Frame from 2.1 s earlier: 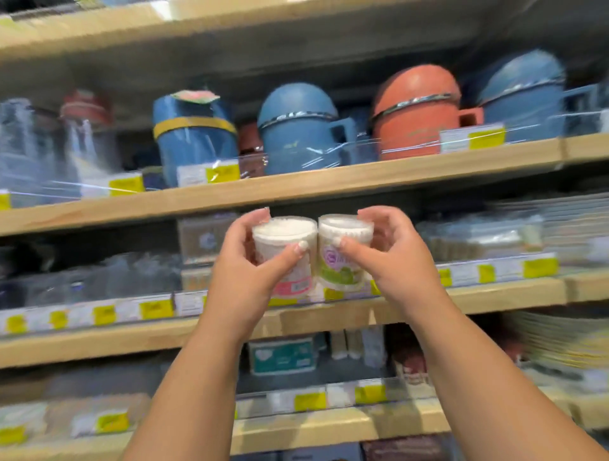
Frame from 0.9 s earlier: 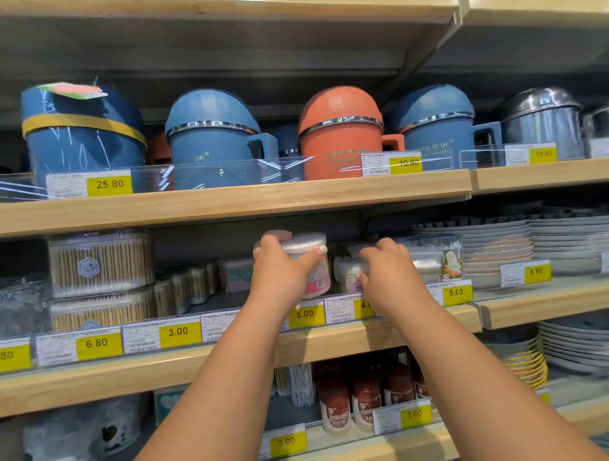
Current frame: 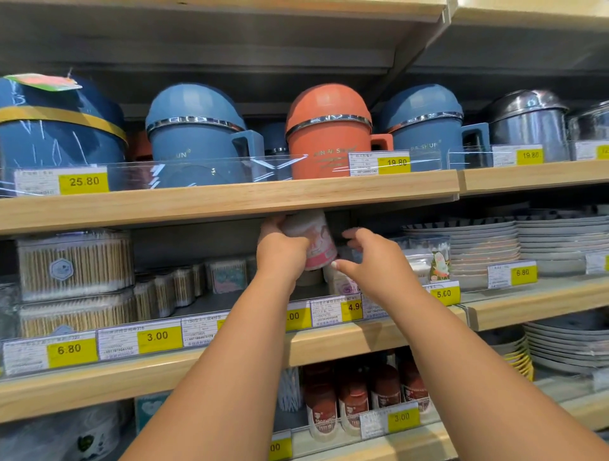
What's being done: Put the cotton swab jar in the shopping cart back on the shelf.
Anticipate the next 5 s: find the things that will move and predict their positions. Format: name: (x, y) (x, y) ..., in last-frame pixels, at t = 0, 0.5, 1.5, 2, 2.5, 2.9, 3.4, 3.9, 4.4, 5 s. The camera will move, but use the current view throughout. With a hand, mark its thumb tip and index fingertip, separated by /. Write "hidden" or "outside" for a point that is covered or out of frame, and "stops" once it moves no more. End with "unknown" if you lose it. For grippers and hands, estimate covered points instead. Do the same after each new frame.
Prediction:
clear swab jar with pink label: (310, 240) (318, 272) (319, 278) stops
left hand: (307, 233)/(287, 215) (331, 253)/(304, 247) (290, 254)/(294, 239) (42, 423)/(60, 379) unknown
right hand: (334, 258)/(343, 227) (351, 262)/(339, 255) (362, 275)/(336, 254) (131, 381)/(90, 361) unknown

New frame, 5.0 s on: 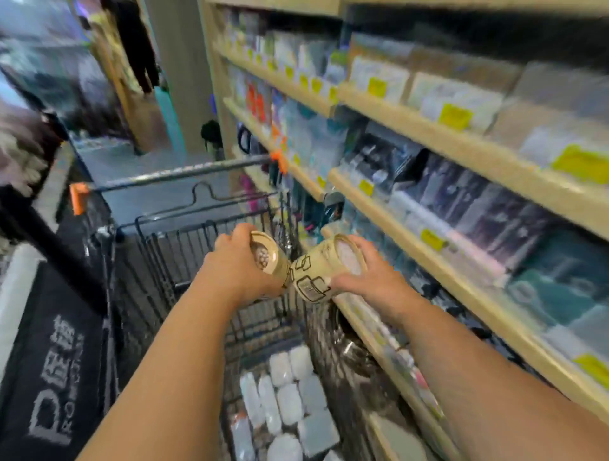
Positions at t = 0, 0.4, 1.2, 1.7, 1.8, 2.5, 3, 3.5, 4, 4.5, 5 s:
patterned kraft paper swab tube: (267, 259) (501, 72) hidden hidden hidden hidden hidden hidden hidden hidden hidden
patterned kraft paper swab tube: (326, 269) outside hidden hidden hidden hidden hidden hidden hidden hidden hidden
left hand: (287, 284)/(258, 227) (521, 110)/outside unknown
right hand: (323, 278)/(340, 233) outside unknown

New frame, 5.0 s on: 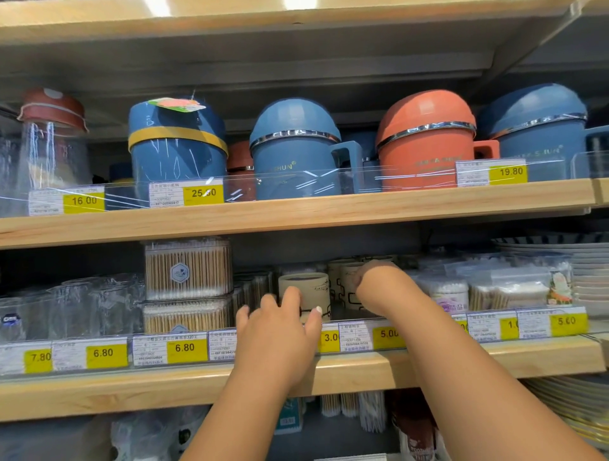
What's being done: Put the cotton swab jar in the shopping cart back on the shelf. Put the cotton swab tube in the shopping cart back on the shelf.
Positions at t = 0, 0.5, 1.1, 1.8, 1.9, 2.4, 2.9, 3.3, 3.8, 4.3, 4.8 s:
patterned kraft paper swab tube: (305, 295) (341, 292) (363, 283) (351, 292) stops
left hand: (313, 303)/(300, 301) (337, 313)/(323, 312) (352, 303)/(342, 315) (181, 440)/(185, 385) outside/(98, 453) unknown
right hand: (362, 291)/(361, 286) (359, 297)/(370, 302) (363, 293)/(367, 300) (220, 372)/(217, 344) (161, 424)/(162, 390) unknown

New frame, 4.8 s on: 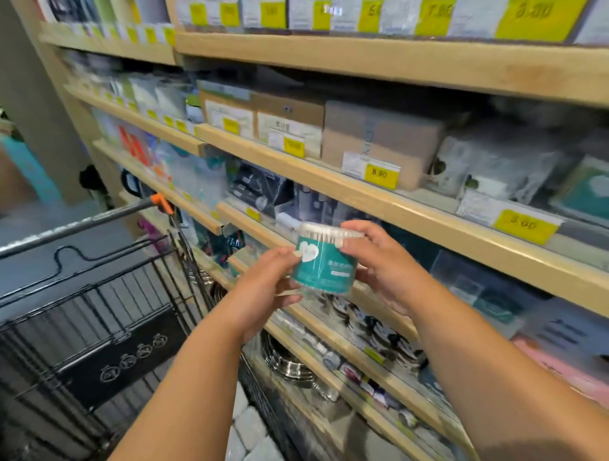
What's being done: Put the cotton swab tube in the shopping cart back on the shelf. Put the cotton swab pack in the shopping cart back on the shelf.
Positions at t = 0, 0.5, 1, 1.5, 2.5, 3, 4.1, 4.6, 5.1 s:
round swab jar with teal label: (326, 259) (529, 155) outside hidden hidden hidden hidden hidden hidden
left hand: (301, 258)/(308, 261) (540, 166)/(480, 145) outside unknown
right hand: (334, 246)/(334, 229) (567, 132)/(545, 109) outside unknown

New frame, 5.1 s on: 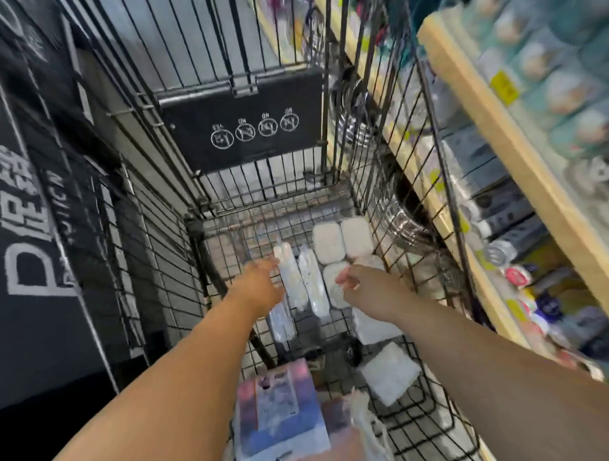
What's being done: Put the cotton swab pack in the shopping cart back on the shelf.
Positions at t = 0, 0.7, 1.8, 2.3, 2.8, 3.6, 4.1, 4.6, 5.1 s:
flat swab pack with teal label: (290, 276) (295, 287) hidden hidden hidden hidden hidden hidden hidden
flat swab pack with teal label: (313, 282) (311, 270) hidden hidden hidden hidden hidden hidden hidden
left hand: (284, 290)/(277, 260) (274, 277)/(288, 251) unknown
right hand: (345, 287)/(336, 280) (317, 301)/(320, 278) unknown

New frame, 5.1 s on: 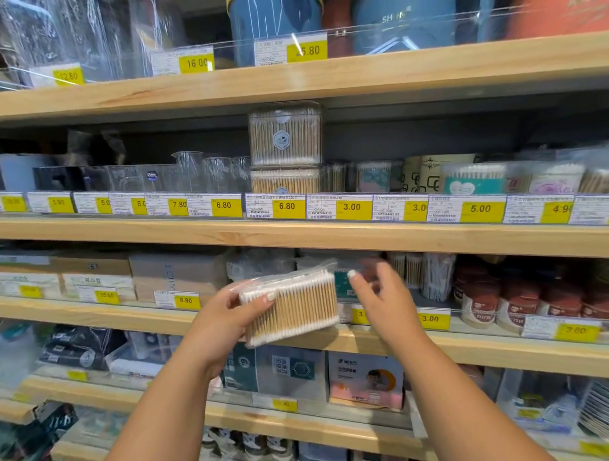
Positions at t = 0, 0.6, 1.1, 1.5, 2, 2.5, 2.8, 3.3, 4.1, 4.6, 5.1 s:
round swab jar with teal label: (474, 181) (474, 181) (474, 181) (474, 181) (474, 181) (474, 181) (474, 181) (474, 181) (469, 178) (432, 169) (395, 294)
flat swab pack with teal label: (290, 305) (332, 303) (306, 319) (334, 301) (346, 276) (339, 291) (335, 286) (335, 287) (379, 283) stops
left hand: (273, 296)/(269, 287) (318, 288)/(329, 285) (290, 325)/(305, 307) (314, 296)/(307, 312) (321, 295)/(300, 260) (322, 305)/(292, 275) (330, 307)/(326, 285) (321, 303)/(315, 277) (375, 258)/(379, 240) (340, 277)/(347, 261) (325, 307)/(326, 286)
right hand: (353, 272)/(360, 279) (316, 320)/(333, 294) (332, 307)/(332, 286) (359, 305)/(370, 281) (364, 296)/(385, 270) (360, 305)/(373, 273) (355, 310)/(354, 283) (357, 304)/(352, 281) (450, 179)/(489, 163) (434, 186)/(458, 140) (393, 305)/(405, 267)

